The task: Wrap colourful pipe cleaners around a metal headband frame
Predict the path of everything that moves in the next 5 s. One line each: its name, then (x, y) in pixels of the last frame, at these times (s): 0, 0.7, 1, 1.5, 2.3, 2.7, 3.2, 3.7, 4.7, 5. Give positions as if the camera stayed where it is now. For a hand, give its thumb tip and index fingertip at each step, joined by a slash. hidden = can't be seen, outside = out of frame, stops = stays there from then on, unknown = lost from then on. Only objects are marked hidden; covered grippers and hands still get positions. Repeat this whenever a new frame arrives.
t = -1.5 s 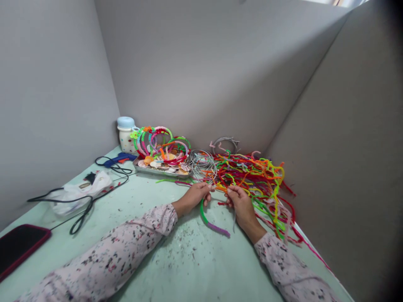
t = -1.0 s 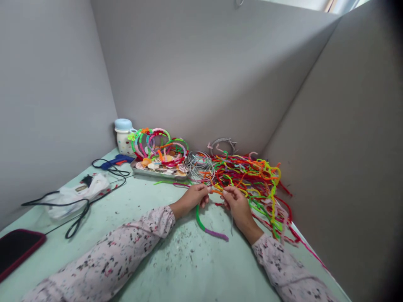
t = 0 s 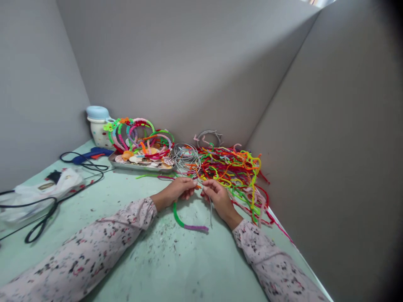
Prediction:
right hand: (204, 188)/(204, 185) (202, 190)/(201, 191) (202, 190)/(202, 191) (203, 189)/(203, 194) (202, 190)/(202, 193) (202, 190)/(202, 194) (202, 191)/(201, 195) (202, 189)/(203, 197) (203, 188)/(203, 192) (203, 188)/(203, 193)

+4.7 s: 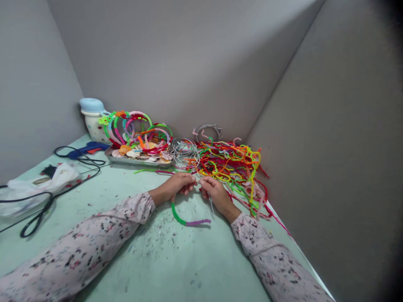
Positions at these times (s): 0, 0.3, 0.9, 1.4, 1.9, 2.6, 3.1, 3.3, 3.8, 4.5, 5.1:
left hand: (197, 179)/(193, 186) (196, 180)/(193, 185) (196, 178)/(192, 186) (194, 181)/(194, 183) (194, 181)/(194, 183) (195, 177)/(195, 182) (193, 172)/(191, 179) (192, 171)/(191, 179) (193, 178)/(192, 182) (193, 182)/(192, 180) (194, 182)/(192, 181)
right hand: (201, 182)/(201, 185) (201, 182)/(201, 186) (202, 181)/(202, 186) (201, 182)/(202, 188) (200, 182)/(202, 188) (202, 181)/(202, 185) (208, 177)/(207, 181) (212, 175)/(210, 180) (209, 178)/(205, 175) (203, 183)/(200, 183) (203, 184)/(199, 184)

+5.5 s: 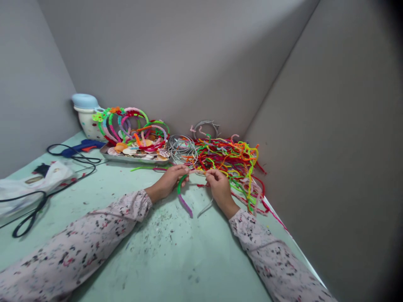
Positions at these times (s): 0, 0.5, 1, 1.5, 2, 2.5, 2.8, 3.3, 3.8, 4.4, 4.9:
metal headband partly wrapped in pipe cleaners: (192, 172) (192, 172) (192, 173) (193, 172) (193, 172) (193, 175) (192, 177) (189, 172) (190, 167) (193, 159) (197, 154)
left hand: (191, 171)/(190, 173) (190, 174)/(189, 175) (189, 174)/(188, 174) (189, 175)/(188, 175) (189, 174)/(189, 175) (192, 177)/(190, 178) (193, 176)/(192, 178) (189, 169)/(187, 172) (183, 165)/(188, 163) (178, 164)/(186, 161) (183, 171)/(186, 163)
right hand: (207, 174)/(206, 174) (206, 175)/(205, 175) (205, 176)/(204, 176) (205, 177)/(203, 177) (204, 177)/(203, 177) (203, 178)/(201, 181) (201, 177)/(197, 179) (204, 175)/(200, 176) (210, 171)/(208, 170) (210, 174)/(210, 170) (213, 172)/(215, 167)

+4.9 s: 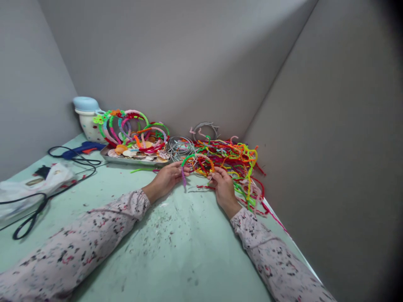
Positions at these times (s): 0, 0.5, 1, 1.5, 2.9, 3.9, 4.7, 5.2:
metal headband partly wrapped in pipe cleaners: (196, 155) (195, 155) (195, 155) (195, 156) (185, 174) stops
left hand: (182, 172)/(185, 164) (182, 171)/(184, 163) (182, 172)/(184, 163) (182, 169)/(186, 165) (192, 176)/(192, 177) (188, 169)/(193, 176) stops
right hand: (212, 173)/(214, 168) (210, 174)/(213, 169) (212, 173)/(213, 169) (212, 174)/(213, 169) (200, 179)/(197, 178) (231, 186)/(229, 187) (242, 161)/(242, 162) (242, 162)/(242, 162)

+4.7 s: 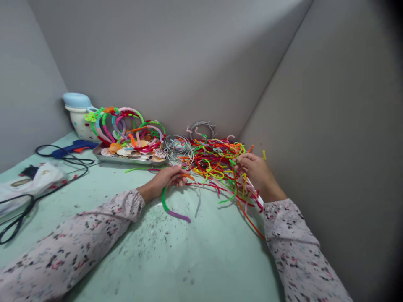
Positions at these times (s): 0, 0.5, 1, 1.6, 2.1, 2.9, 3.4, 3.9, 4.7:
green pipe cleaner: hidden hidden hidden hidden (202, 137) (214, 132) (222, 132) (222, 134) (215, 132)
tangled pile of colourful pipe cleaners: (221, 162) (220, 162) (221, 162) (222, 158) (215, 157) stops
left hand: (183, 165)/(190, 176) (184, 167)/(190, 176) (186, 171)/(189, 176) (186, 176)/(189, 176) (185, 175)/(188, 176) (185, 176)/(188, 177) (186, 176)/(189, 178) (181, 166)/(188, 176) (182, 166)/(188, 177)
right hand: (238, 160)/(238, 161) (238, 161)/(238, 161) (240, 159)/(240, 161) (226, 163)/(224, 167) (208, 139)/(205, 139) (222, 125)/(220, 121) (240, 121)/(245, 116) (241, 122)/(248, 118) (235, 122)/(235, 122)

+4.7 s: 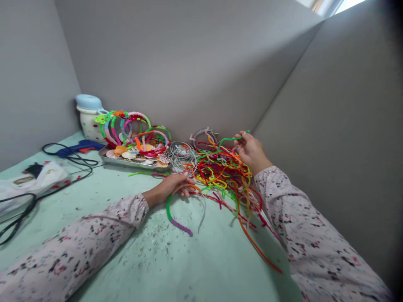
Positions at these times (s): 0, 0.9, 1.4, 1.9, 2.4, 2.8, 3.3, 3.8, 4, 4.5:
metal headband partly wrapped in pipe cleaners: (184, 185) (184, 185) (188, 187) (190, 184) (190, 184) (190, 184) (190, 184) (190, 184) (190, 184) (196, 190)
green pipe cleaner: (223, 141) (227, 137) (210, 152) (204, 158) (202, 158) (208, 154) (201, 150) (223, 138) (238, 171) (237, 189)
left hand: (189, 172)/(195, 184) (191, 174)/(195, 185) (196, 182)/(197, 182) (193, 176)/(193, 184) (193, 174)/(192, 185) (190, 173)/(190, 183) (185, 160)/(184, 174) (198, 167)/(203, 176) (206, 181)/(209, 195) (204, 186)/(203, 189)
right hand: (243, 132)/(243, 133) (251, 106)/(249, 105) (213, 154)/(209, 152) (198, 181)/(189, 174) (207, 162)/(202, 154) (213, 157)/(210, 148) (214, 157)/(213, 150) (209, 168)/(205, 165) (210, 180)/(203, 175) (210, 181)/(205, 185)

